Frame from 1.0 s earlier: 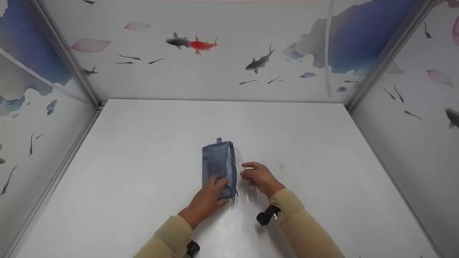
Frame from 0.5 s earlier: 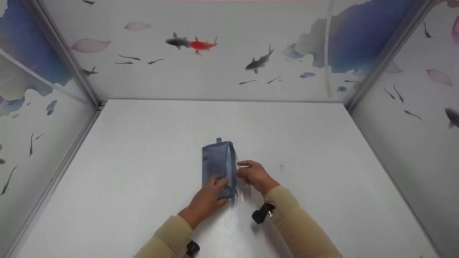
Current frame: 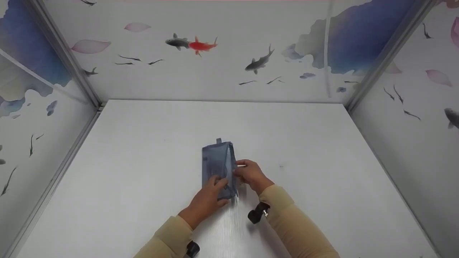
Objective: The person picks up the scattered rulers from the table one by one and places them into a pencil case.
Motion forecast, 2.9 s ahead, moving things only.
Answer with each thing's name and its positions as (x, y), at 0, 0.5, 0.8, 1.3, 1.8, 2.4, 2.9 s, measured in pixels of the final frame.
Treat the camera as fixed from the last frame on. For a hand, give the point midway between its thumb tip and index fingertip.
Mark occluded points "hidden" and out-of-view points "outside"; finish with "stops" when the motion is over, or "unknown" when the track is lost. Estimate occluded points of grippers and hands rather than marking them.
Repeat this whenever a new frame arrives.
right hand: (237, 168) (235, 167) (232, 166) (233, 167) (238, 165) (248, 164) (254, 164)

